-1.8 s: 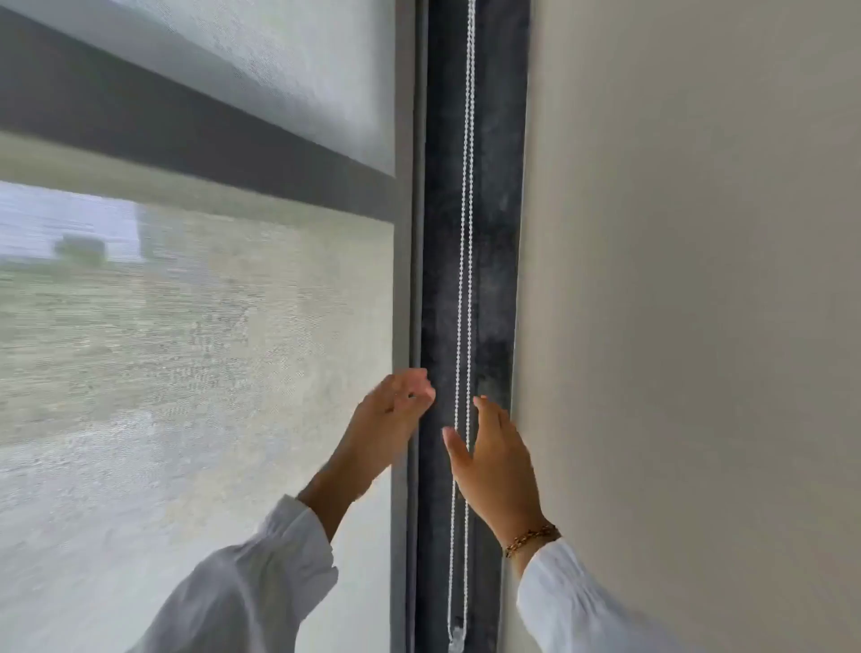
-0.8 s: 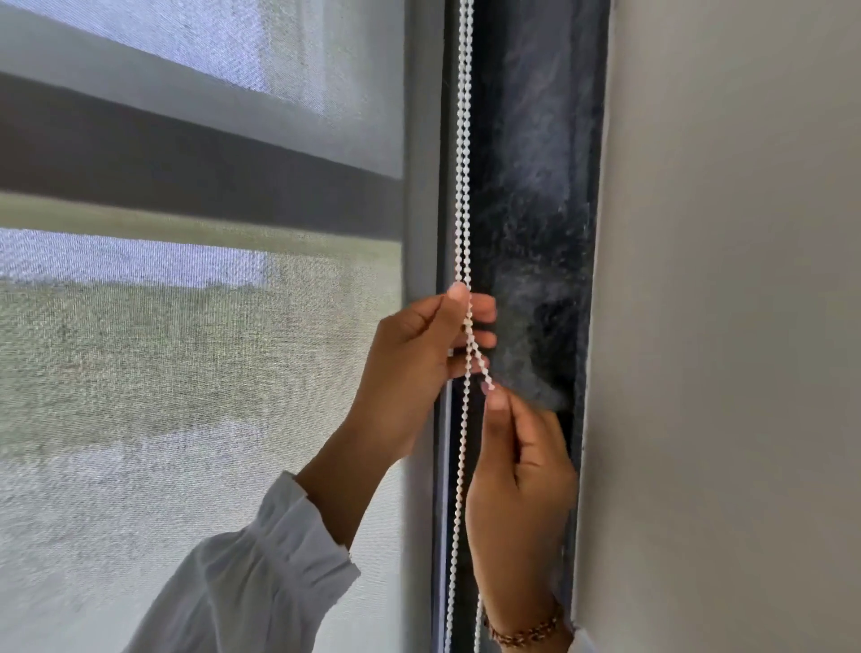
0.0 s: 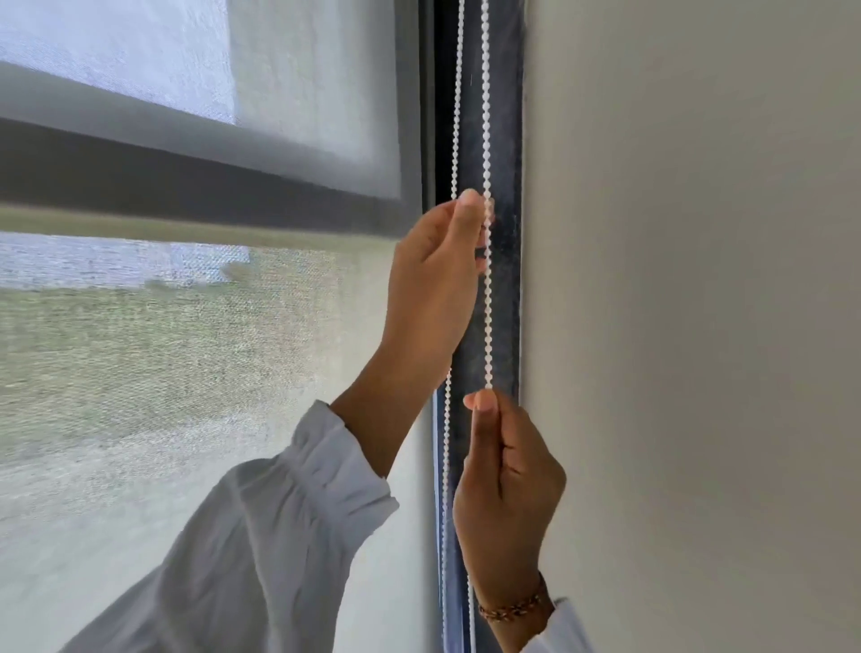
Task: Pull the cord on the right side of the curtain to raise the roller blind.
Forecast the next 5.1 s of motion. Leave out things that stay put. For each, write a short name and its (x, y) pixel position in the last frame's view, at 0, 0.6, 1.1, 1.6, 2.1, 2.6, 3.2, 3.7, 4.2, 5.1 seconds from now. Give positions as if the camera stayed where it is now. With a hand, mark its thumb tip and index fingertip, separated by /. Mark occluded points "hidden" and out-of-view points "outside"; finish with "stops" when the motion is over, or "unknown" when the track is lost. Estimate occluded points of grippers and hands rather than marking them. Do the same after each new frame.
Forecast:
white beaded cord loop: (487, 316) (646, 238) hidden hidden hidden hidden hidden hidden hidden hidden
left hand: (470, 192)/(504, 222) (563, 184)/(624, 300) unknown
right hand: (488, 402)/(462, 400) (755, 410)/(651, 391) outside unknown

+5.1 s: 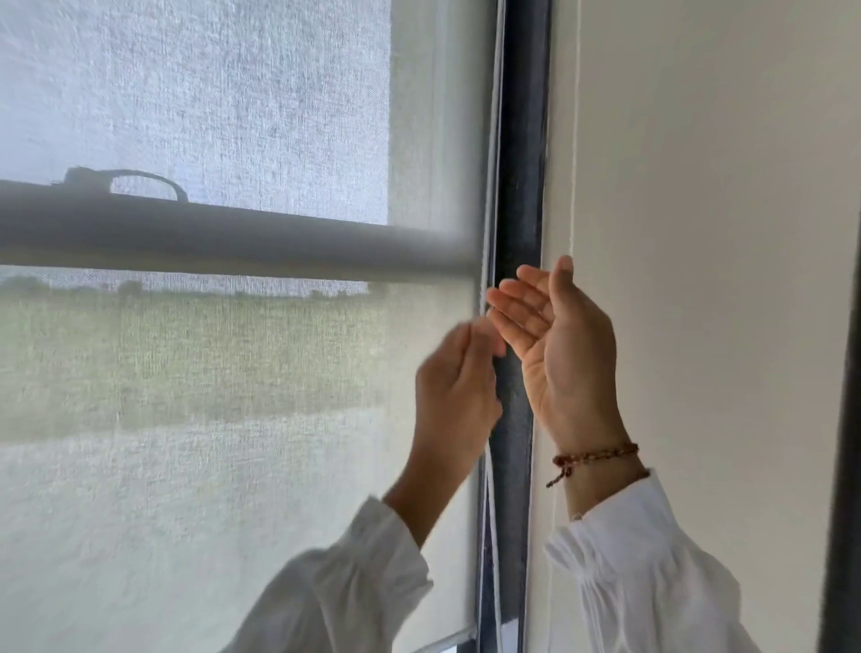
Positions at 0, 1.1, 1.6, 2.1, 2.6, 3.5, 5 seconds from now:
white beaded cord loop: (484, 316) (532, 365) (556, 359) (536, 366) (573, 370) (548, 365) (575, 374)
grey fabric roller blind: (235, 323) (246, 348) (236, 336) (232, 310) (225, 300) (216, 259) (223, 212)
left hand: (482, 330)/(498, 362) (521, 146)/(554, 171) (540, 135)/(579, 177) (547, 493)/(573, 546) (490, 418)/(543, 459) (540, 320)/(575, 389) (552, 196)/(597, 235)
right hand: (559, 261)/(513, 272) (522, 388)/(494, 398) (555, 358)/(492, 388) (558, 214)/(542, 204) (600, 275)/(567, 276) (616, 341)/(561, 322) (593, 368)/(558, 391)

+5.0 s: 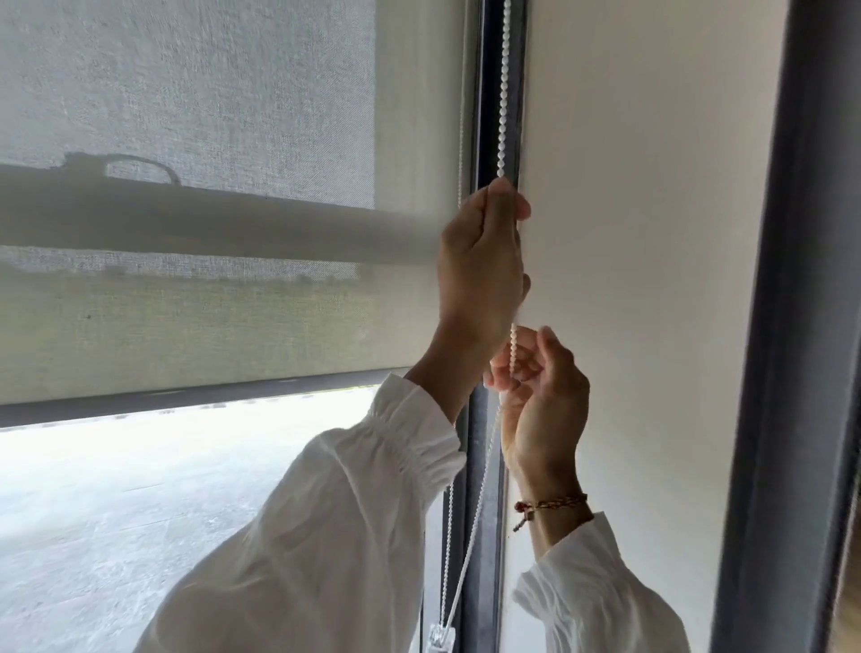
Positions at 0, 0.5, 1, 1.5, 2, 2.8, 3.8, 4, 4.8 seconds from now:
white beaded cord loop: (514, 330) (501, 307) (508, 316) (506, 303) (495, 324) (488, 317) (493, 300) stops
grey fabric roller blind: (235, 202) (217, 168) (223, 162) (228, 152) (232, 143) (229, 118) (233, 126) stops
left hand: (497, 191)/(528, 222) (506, 332)/(533, 378) (494, 393)/(501, 437) (453, 236)/(486, 236) (496, 203)/(502, 254) (489, 352)/(500, 398) (491, 372)/(499, 416) (489, 373)/(500, 415) (483, 381)/(490, 424)
right hand: (532, 327)/(501, 343) (540, 196)/(514, 190) (528, 202)/(511, 188) (502, 326)/(490, 302) (480, 376)/(457, 376) (486, 224)/(471, 204) (500, 248)/(480, 239) (500, 251)/(481, 242) (493, 258)/(470, 248)

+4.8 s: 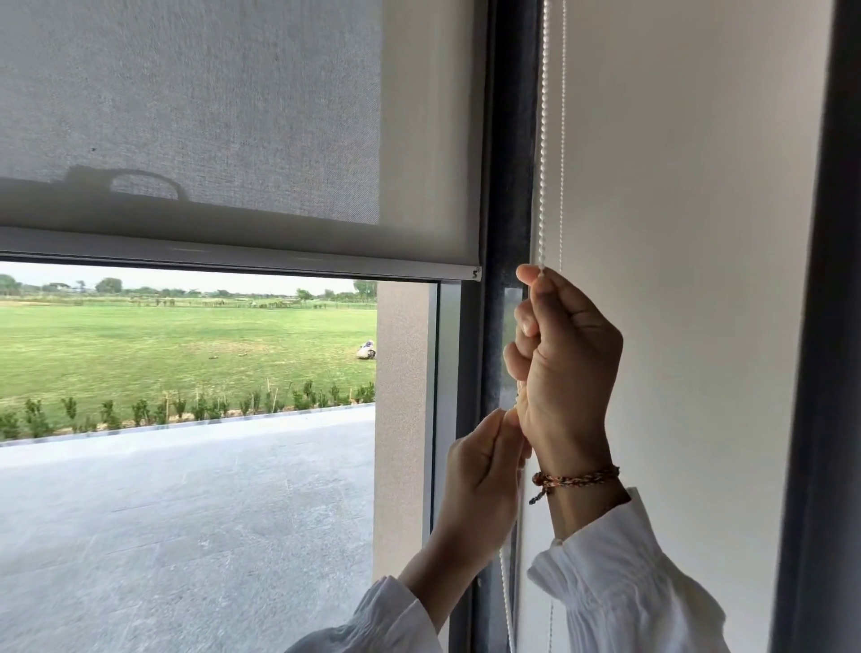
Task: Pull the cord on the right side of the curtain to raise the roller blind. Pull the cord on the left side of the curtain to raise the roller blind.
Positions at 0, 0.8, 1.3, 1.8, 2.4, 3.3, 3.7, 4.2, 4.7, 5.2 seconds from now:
white beaded cord loop: (531, 330) (482, 313) hidden hidden hidden hidden hidden hidden hidden hidden
left hand: (525, 416)/(534, 466) (470, 400)/(460, 378) outside unknown
right hand: (535, 281)/(512, 270) (474, 322)/(489, 303) outside unknown

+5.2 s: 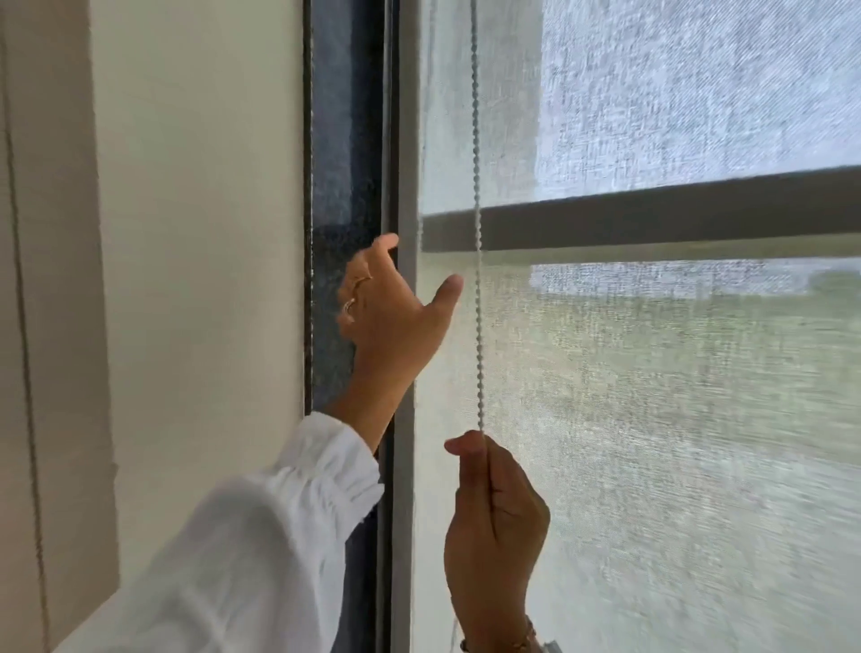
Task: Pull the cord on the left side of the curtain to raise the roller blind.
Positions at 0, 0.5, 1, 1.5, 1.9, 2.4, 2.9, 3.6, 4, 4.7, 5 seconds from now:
white beaded cord loop: (479, 323) (428, 299) (480, 293) (433, 381) (473, 405) (474, 349) (489, 279) (178, 252) outside outside outside
grey fabric roller blind: (632, 323) (825, 301) outside outside hidden outside outside (552, 282) hidden hidden hidden
left hand: (462, 271)/(398, 236) (437, 228)/(464, 322) (510, 345)/(489, 509) outside (301, 327)/(440, 353) outside (497, 348)/(549, 472) (222, 118)/(298, 127) outside (56, 427)/outside (5, 266)/(105, 307)
right hand: (484, 446)/(452, 444) (529, 442)/(538, 400) (513, 278)/(481, 239) (448, 112)/(369, 128) (512, 114)/(395, 181) (487, 595)/(395, 588) (612, 202)/(531, 219) (189, 259)/(163, 260) outside (13, 149)/outside outside

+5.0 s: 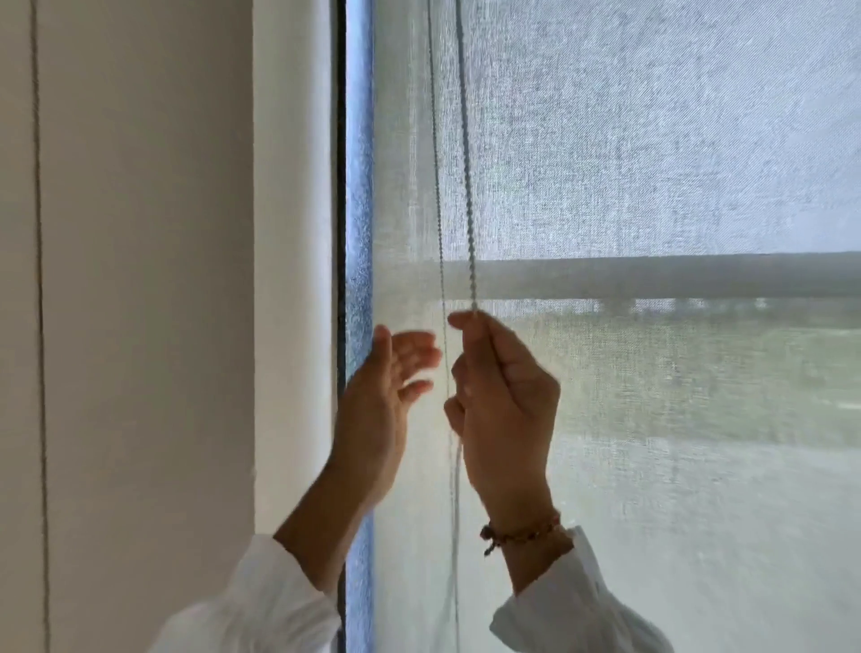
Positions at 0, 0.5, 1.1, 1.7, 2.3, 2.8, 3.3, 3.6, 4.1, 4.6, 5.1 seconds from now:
white beaded cord loop: (472, 323) (407, 351) (415, 357) (393, 384) (378, 379) (430, 368) (401, 380) (382, 373) (414, 355) (408, 397) (398, 373)
grey fabric roller blind: (619, 323) (617, 334) (584, 351) (569, 353) (549, 338) (549, 313) (554, 304) (553, 284) (555, 266) (581, 249) (592, 218)
left hand: (386, 324)/(442, 342) (388, 231)/(405, 288) (412, 490)/(427, 533) (385, 274)/(412, 315) (389, 472)/(375, 555) (352, 386)/(389, 386) (382, 289)/(401, 315) (390, 414)/(403, 449) (371, 460)/(400, 492) (399, 282)/(438, 303) (421, 425)/(391, 481)
right hand: (466, 325)/(439, 325) (421, 478)/(398, 465) (412, 298)/(381, 310) (395, 490)/(375, 494) (405, 287)/(377, 295) (422, 391)/(398, 404) (416, 440)/(383, 463) (462, 319)/(405, 321) (413, 337)/(390, 370) (406, 481)/(386, 511) (434, 353)/(404, 360)

